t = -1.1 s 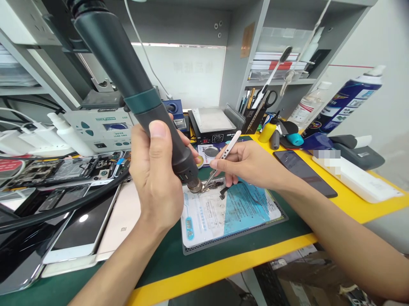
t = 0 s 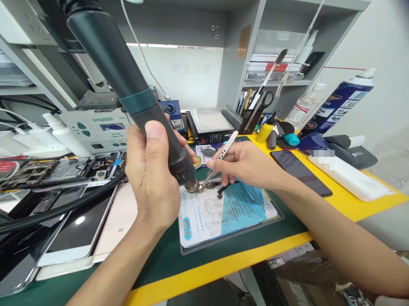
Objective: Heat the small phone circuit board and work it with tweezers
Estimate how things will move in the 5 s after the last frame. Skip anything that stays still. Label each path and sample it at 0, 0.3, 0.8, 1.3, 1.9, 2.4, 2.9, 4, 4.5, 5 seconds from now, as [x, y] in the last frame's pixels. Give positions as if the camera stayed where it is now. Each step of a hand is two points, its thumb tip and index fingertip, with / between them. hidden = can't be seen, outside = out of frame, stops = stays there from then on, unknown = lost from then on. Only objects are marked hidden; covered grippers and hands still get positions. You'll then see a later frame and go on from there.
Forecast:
black and teal hot air gun: [139, 102] [138, 102] [140, 103] [141, 104] [143, 104] [141, 102] [135, 102] [129, 107] [133, 109] [133, 108]
left hand: [152, 117]/[172, 122] [154, 116]/[174, 123] [154, 115]/[176, 125] [155, 118]/[176, 126] [156, 118]/[177, 125] [147, 115]/[172, 121] [145, 116]/[171, 121] [135, 108]/[162, 123] [142, 110]/[168, 121] [140, 113]/[165, 123]
right hand: [206, 168]/[212, 175] [205, 168]/[212, 175] [204, 169]/[208, 173] [204, 166]/[208, 172] [205, 166]/[208, 172] [205, 167]/[209, 172] [205, 166]/[210, 172] [203, 175]/[216, 184] [203, 172]/[212, 182] [205, 168]/[215, 178]

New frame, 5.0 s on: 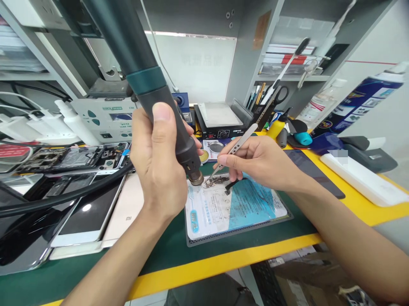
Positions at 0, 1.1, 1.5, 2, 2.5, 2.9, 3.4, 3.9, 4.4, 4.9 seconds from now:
black and teal hot air gun: [151, 90] [144, 87] [140, 86] [136, 88] [134, 90] [135, 90] [149, 91] [148, 91] [144, 95] [150, 97]
perforated metal tweezers: [233, 152] [237, 166] [237, 158] [245, 174] [248, 175] [248, 177] [247, 178] [242, 166] [243, 169] [245, 181]
small phone circuit board with flex cable: [215, 180] [216, 182] [217, 181] [213, 182] [210, 184] [210, 184] [210, 184] [212, 183] [210, 187] [209, 189]
left hand: [160, 94]/[180, 111] [154, 95]/[177, 108] [156, 94]/[175, 110] [143, 91]/[170, 112] [144, 91]/[169, 109] [142, 90]/[170, 106] [162, 105]/[179, 115] [162, 108]/[179, 116] [156, 102]/[176, 119] [162, 104]/[178, 121]
right hand: [216, 162]/[225, 173] [223, 183]/[216, 179] [222, 175]/[220, 177] [223, 194]/[216, 189] [230, 192]/[218, 186] [231, 195]/[217, 190] [229, 196]/[216, 190] [223, 184]/[218, 180] [228, 188]/[219, 179] [229, 200]/[216, 194]

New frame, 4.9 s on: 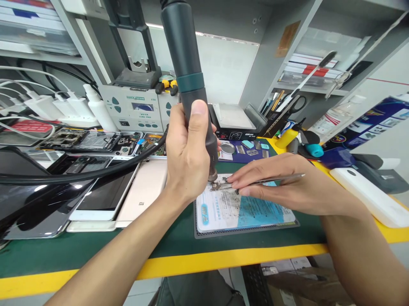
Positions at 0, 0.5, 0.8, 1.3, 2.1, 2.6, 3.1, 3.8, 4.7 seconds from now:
black and teal hot air gun: [192, 89] [191, 90] [176, 88] [177, 88] [179, 91] [198, 106] [208, 115] stops
perforated metal tweezers: [263, 181] [256, 163] [257, 155] [256, 156] [268, 179] [259, 179] [257, 177] [250, 170] [251, 170]
small phone circuit board with flex cable: [223, 185] [224, 181] [226, 184] [228, 185] [223, 194] [223, 194] [226, 194] stops
left hand: [205, 97]/[208, 115] [206, 97]/[208, 117] [188, 79]/[194, 108] [188, 82]/[193, 111] [185, 78]/[193, 110] [201, 96]/[211, 125] [213, 97]/[226, 129] [214, 100]/[231, 125] [221, 102]/[222, 134]
right hand: [245, 197]/[233, 190] [237, 176]/[234, 174] [243, 158]/[243, 164] [247, 159]/[244, 163] [251, 200]/[240, 193] [237, 195]/[234, 196] [235, 191]/[232, 196] [230, 185]/[234, 190] [231, 185]/[235, 196]

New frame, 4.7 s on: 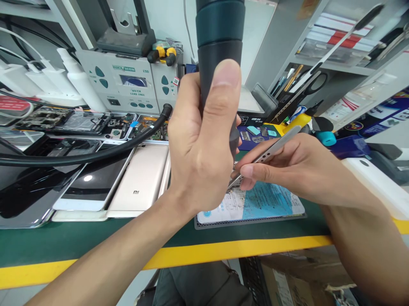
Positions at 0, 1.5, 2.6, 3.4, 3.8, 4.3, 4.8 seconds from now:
perforated metal tweezers: [265, 156] [276, 163] [295, 184] [290, 167] [273, 156] [261, 153] [275, 157]
right hand: [239, 173]/[243, 186] [245, 188]/[251, 195] [253, 206]/[239, 199] [249, 191]/[252, 201] [244, 182]/[246, 186] [243, 174]/[241, 173] [248, 184]/[244, 183]

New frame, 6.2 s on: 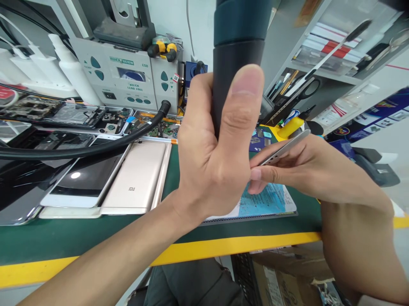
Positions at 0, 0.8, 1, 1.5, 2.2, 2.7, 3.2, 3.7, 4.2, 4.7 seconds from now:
black and teal hot air gun: [236, 68] [237, 68] [237, 67] [237, 66] [238, 56] [218, 44] [227, 46] [232, 46] [230, 47] [222, 51]
perforated metal tweezers: [277, 155] [278, 157] [284, 158] [300, 177] [288, 161] [276, 160] [279, 157] [282, 155] stops
right hand: [248, 182]/[247, 183] [250, 187]/[247, 185] [252, 189]/[248, 188] [257, 198]/[249, 195] [264, 182]/[259, 181] [252, 177]/[249, 181] [257, 174]/[255, 179] [258, 171]/[261, 182] stops

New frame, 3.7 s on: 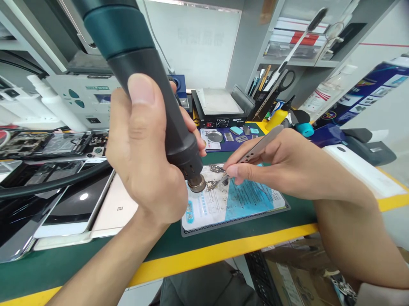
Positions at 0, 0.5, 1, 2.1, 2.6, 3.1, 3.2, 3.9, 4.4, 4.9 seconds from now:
black and teal hot air gun: [144, 78] [143, 80] [144, 81] [152, 83] stops
right hand: [228, 175]/[236, 184] [228, 176]/[239, 184] [228, 178]/[238, 184] [226, 174]/[230, 182] [226, 174]/[226, 180] [226, 174]/[228, 182] [226, 174]/[232, 184] [227, 175]/[228, 183] [227, 173]/[237, 183] [227, 174]/[239, 183]

